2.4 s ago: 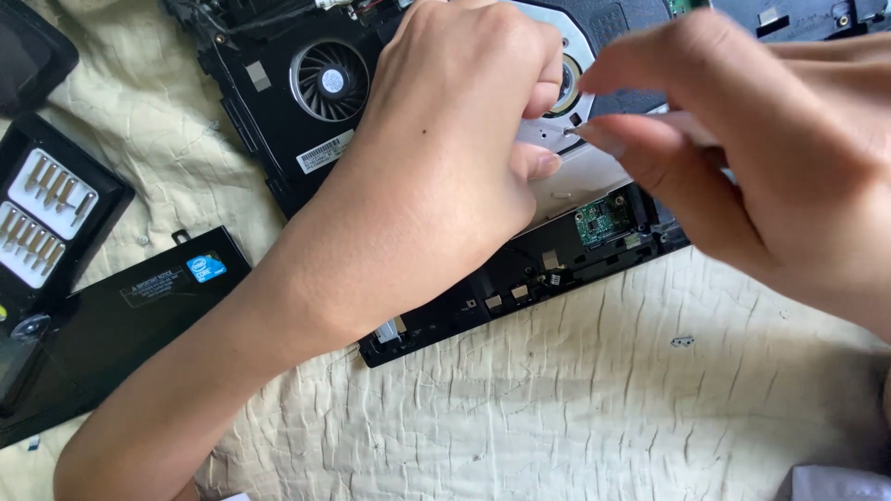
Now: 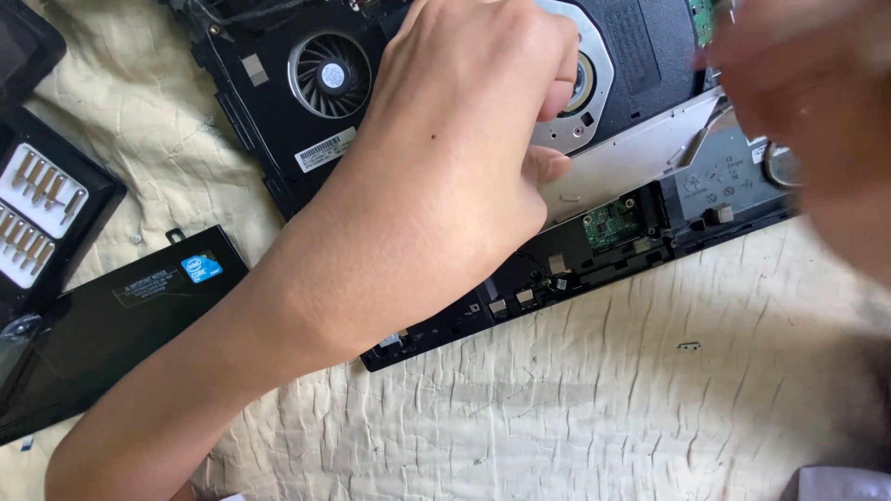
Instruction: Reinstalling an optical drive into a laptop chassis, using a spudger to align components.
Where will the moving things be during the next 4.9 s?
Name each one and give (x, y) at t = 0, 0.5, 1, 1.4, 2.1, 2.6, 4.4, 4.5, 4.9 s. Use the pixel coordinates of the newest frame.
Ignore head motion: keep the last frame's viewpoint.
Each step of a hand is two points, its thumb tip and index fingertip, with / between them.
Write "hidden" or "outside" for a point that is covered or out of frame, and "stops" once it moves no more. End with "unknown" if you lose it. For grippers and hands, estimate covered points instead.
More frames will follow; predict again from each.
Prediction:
white precision screwdriver: hidden hidden (623, 145) (642, 126) hidden hidden hidden hidden hidden
left hand: (499, 166)/(507, 125) (573, 152)/(507, 134) (567, 144)/(513, 130) (540, 137)/(502, 138) (514, 122)/(498, 122) (542, 136)/(503, 116) (538, 122)/(471, 33) (536, 121)/(471, 35) (526, 123)/(459, 35)

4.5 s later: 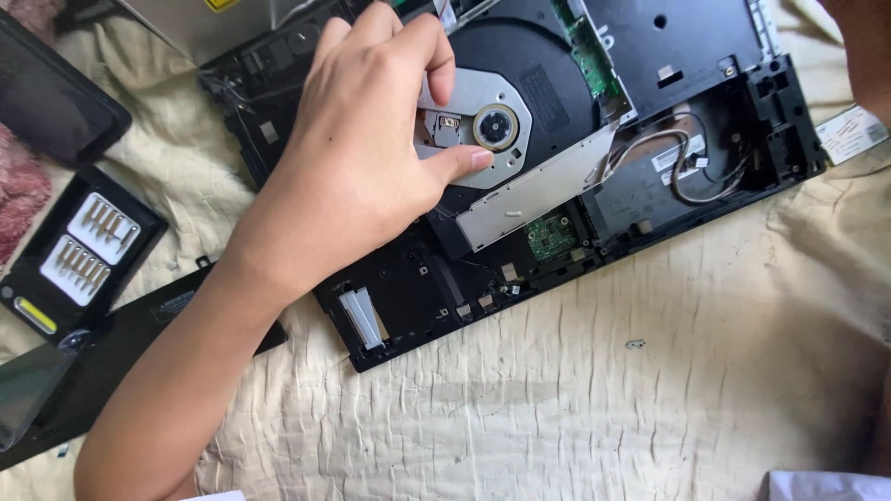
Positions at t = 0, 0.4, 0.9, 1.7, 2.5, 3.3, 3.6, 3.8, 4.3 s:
white precision screwdriver: hidden hidden hidden (803, 257) outside outside outside outside outside
left hand: (491, 164)/(433, 107) (483, 166)/(424, 108) (464, 113)/(402, 76) (643, 326)/(647, 264) unknown

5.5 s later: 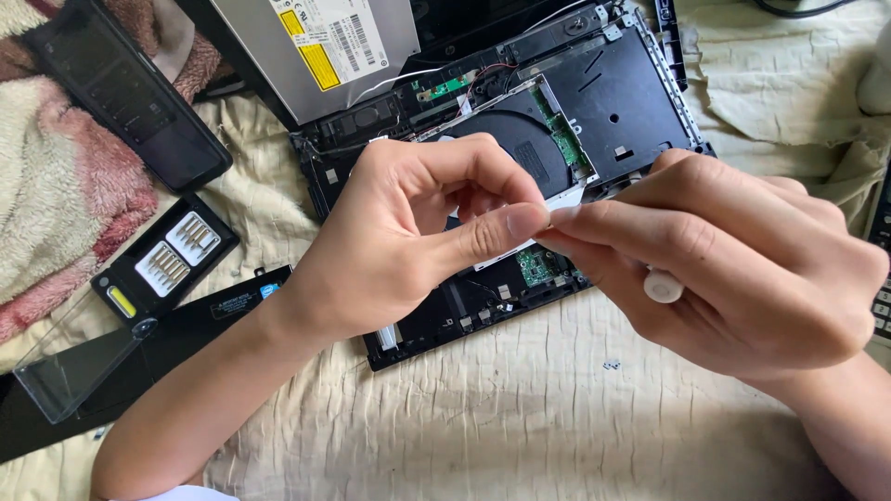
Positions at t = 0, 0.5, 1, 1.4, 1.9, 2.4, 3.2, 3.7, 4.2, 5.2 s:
white precision screwdriver: (663, 285) (679, 292) (699, 289) (687, 283) (657, 279) (667, 283) (696, 169) hidden hidden hidden
tiny screw: (548, 223) (555, 245) (553, 239) (551, 234) (549, 228) hidden hidden hidden hidden hidden
left hand: (541, 219)/(538, 227) (542, 233)/(535, 245) (368, 102)/(354, 115) (375, 101)/(358, 116) (527, 221)/(534, 233) (529, 242)/(543, 229) unknown
right hand: (544, 222)/(572, 209) (581, 225)/(582, 230) (603, 221)/(597, 231) (590, 213)/(586, 229) (575, 212)/(581, 210) (585, 210)/(590, 218) (717, 181)/(644, 121) (298, 431)/(355, 160) unknown

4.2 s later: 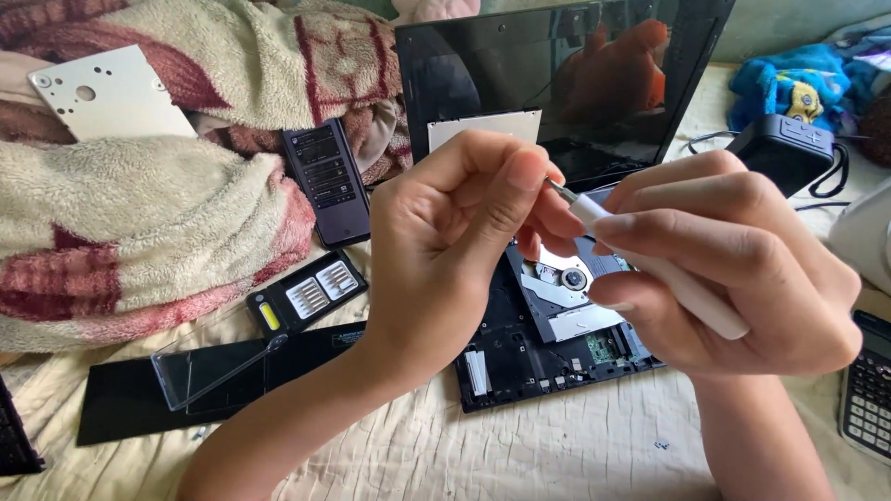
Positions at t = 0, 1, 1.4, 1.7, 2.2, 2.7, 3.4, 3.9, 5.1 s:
white precision screwdriver: (657, 264) (669, 231) (625, 265) (624, 279) (610, 271) (610, 276) (608, 279) (609, 280) (600, 278)
left hand: (533, 174)/(554, 193) (483, 142)/(502, 82) (496, 216)/(562, 183) (553, 269)/(587, 256) (563, 277)/(587, 270) (562, 279)/(589, 277) (570, 292)/(587, 288) (568, 295)/(588, 290) (597, 290)/(593, 291)
right hand: (598, 291)/(622, 222) (603, 249)/(639, 189) (590, 289)/(611, 280) (615, 283)/(642, 298) (594, 277)/(611, 287) (593, 282)/(614, 290) (587, 295)/(619, 294) (589, 294)/(610, 292) (585, 287)/(626, 288)

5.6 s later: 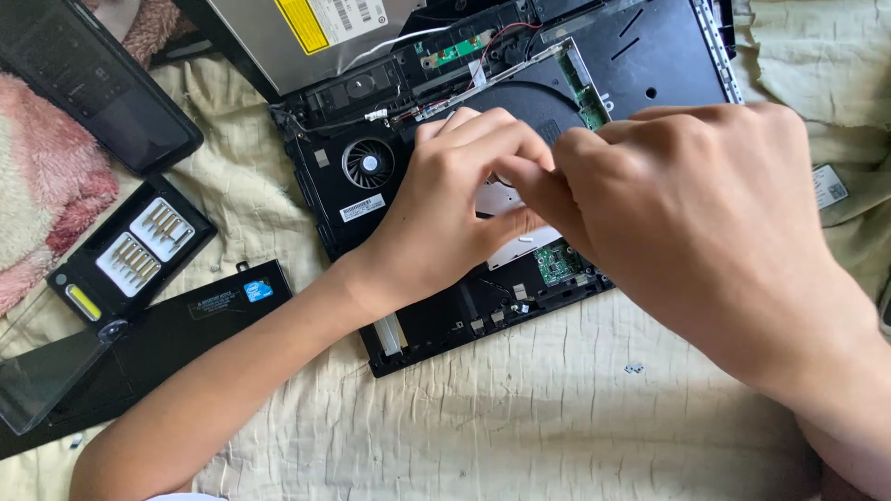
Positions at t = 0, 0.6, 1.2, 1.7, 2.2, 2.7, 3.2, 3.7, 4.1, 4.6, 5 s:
white precision screwdriver: hidden hidden (563, 162) (567, 159) (545, 177) (567, 169) (646, 123) (569, 146) (569, 167) (555, 180) (542, 193)
left hand: (562, 210)/(545, 182) (558, 205)/(556, 161) (547, 194)/(561, 186) (536, 182)/(554, 185) (557, 192)/(537, 182) (534, 178)/(563, 171) (497, 194)/(486, 184) (519, 211)/(494, 187) stops
right hand: (520, 152)/(631, 226) (529, 150)/(624, 195) (552, 151)/(613, 176) (502, 174)/(590, 159) (533, 140)/(629, 198) (541, 180)/(600, 182) (610, 116)/(606, 159) (539, 141)/(573, 145) (547, 169)/(556, 177) (544, 190)/(562, 198) (564, 186)/(571, 196)

